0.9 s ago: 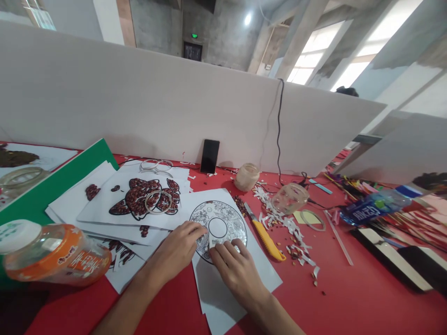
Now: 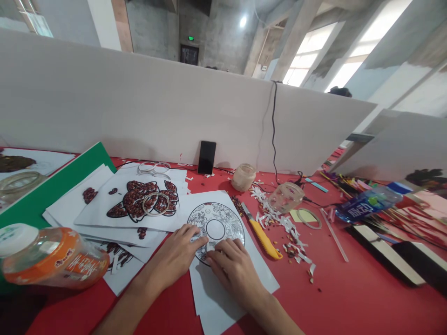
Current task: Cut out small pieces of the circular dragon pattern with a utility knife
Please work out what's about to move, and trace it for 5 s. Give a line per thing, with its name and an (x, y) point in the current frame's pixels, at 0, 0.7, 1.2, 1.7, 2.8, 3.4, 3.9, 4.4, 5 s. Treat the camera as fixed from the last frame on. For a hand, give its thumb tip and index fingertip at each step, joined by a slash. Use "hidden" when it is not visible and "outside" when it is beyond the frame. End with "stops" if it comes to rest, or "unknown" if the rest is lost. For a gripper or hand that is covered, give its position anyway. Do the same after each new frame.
yellow utility knife: (259, 231) (259, 231) (259, 231) (259, 231) (238, 253) (238, 260) stops
left hand: (189, 246)/(210, 242) (191, 247)/(211, 232) (189, 250)/(207, 249) (187, 254)/(202, 252) (207, 261)/(194, 221) (206, 262)/(193, 220) (207, 264)/(194, 220) (207, 264)/(194, 220) (203, 247)/(195, 221)
right hand: (210, 256)/(208, 258) (227, 263)/(221, 257) (258, 234)/(254, 225) (245, 240)/(240, 226) (245, 258)/(230, 242) (241, 267)/(223, 253) (239, 263)/(222, 252) (235, 251)/(227, 249) (235, 260)/(223, 253)

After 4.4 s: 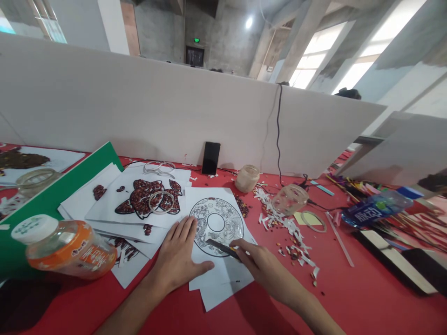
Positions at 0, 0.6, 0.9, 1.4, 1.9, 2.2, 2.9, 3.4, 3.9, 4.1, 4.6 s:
left hand: (210, 262)/(198, 219) (206, 246)/(198, 220) (208, 248)/(199, 220) (204, 254)/(209, 244) (201, 252)/(207, 233) (205, 253)/(207, 233) (201, 252)/(208, 238) (203, 258)/(208, 253) (202, 258)/(203, 257) (202, 259)/(203, 256) (205, 256)/(205, 242)
right hand: (238, 250)/(230, 249) (238, 260)/(226, 252) (237, 263)/(231, 255) (243, 264)/(237, 258) (243, 260)/(235, 257) (245, 246)/(238, 247) (249, 265)/(232, 256) (216, 244)/(215, 247) (208, 244)/(210, 248) (207, 243)/(208, 245) (242, 266)/(234, 259)

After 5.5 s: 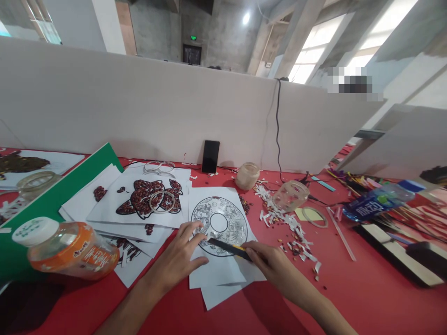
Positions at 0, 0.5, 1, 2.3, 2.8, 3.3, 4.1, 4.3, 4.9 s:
yellow utility knife: (240, 252) (240, 250) (241, 245) (228, 272) (242, 259) (243, 259) (240, 261) (239, 261) (237, 266)
left hand: (206, 255)/(208, 240) (207, 261)/(215, 258) (207, 261)/(215, 259) (209, 263)/(208, 244) (209, 263)/(207, 242) (208, 262)/(208, 242) (207, 262)/(211, 240) (207, 262)/(210, 244) (207, 263)/(210, 237)
right hand: (247, 248)/(241, 256) (245, 244)/(250, 260) (242, 233)/(243, 246) (248, 288)/(229, 269) (251, 254)/(240, 257) (249, 264)/(240, 255) (246, 267)/(234, 256) (246, 268)/(234, 258) (249, 270)/(234, 260)

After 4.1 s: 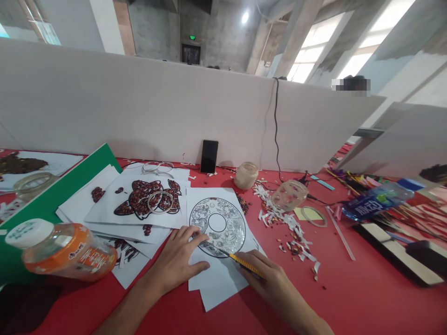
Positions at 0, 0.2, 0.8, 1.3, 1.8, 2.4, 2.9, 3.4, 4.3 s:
yellow utility knife: (238, 261) (237, 261) (235, 266) (232, 266) (236, 270) (236, 270) (236, 270) (236, 270) (233, 266)
left hand: (205, 262)/(209, 239) (205, 262)/(208, 243) (205, 263)/(208, 237) (208, 265)/(208, 252) (207, 265)/(205, 256) (208, 266)/(204, 256) (208, 263)/(202, 259) (208, 263)/(207, 254) (207, 265)/(205, 244)
right hand: (244, 266)/(232, 256) (244, 267)/(232, 257) (247, 270)/(232, 260) (227, 251)/(222, 251) (207, 243)/(211, 245) (210, 238)/(211, 243) (209, 240)/(207, 243) (212, 239)/(208, 243) (241, 273)/(233, 265)

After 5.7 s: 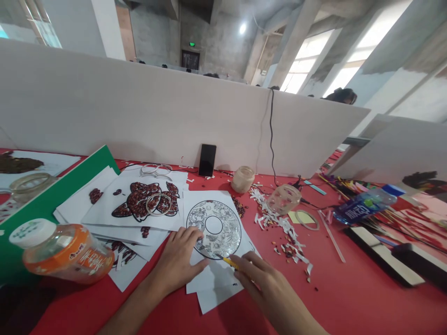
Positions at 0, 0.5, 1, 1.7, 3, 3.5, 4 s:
yellow utility knife: (231, 263) (223, 273) (233, 267) (225, 277) (229, 280) stops
left hand: (206, 259)/(204, 240) (194, 252)/(200, 251) (195, 256)/(201, 253) (195, 257)/(205, 255) (194, 256)/(203, 255) (192, 256)/(201, 249) (193, 256)/(207, 248)
right hand: (238, 269)/(228, 259) (243, 286)/(225, 272) (240, 263)/(231, 262) (237, 282)/(224, 275) (218, 233)/(216, 236) (269, 257)/(253, 245) (247, 290)/(236, 278)

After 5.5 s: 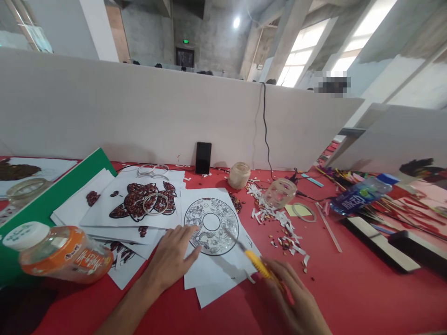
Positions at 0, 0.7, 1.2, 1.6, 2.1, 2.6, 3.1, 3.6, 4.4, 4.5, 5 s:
yellow utility knife: (256, 262) (226, 213) (260, 235) (261, 234) (265, 244) stops
small white tape strip: hidden (189, 212) (181, 208) (194, 214) (199, 228) (201, 231) (197, 231) (196, 234) (196, 238) stops
left hand: (193, 240)/(197, 226) (186, 223)/(186, 223) (184, 218)/(183, 222) (191, 226)/(193, 231) (197, 234)/(200, 232) (196, 233)/(200, 233) (193, 233)/(198, 236) (183, 226)/(187, 231) (196, 233)/(197, 237) (194, 230)/(195, 236) (196, 235)/(194, 238)
right hand: (270, 277)/(262, 258) (231, 217)/(228, 209) (263, 243)/(261, 233) (248, 236)/(243, 228) (203, 232)/(197, 227) (211, 225)/(212, 225) (200, 233)/(197, 235) (200, 239)/(194, 242) (200, 241)/(197, 238) (205, 237)/(200, 229) (229, 265)/(218, 263)

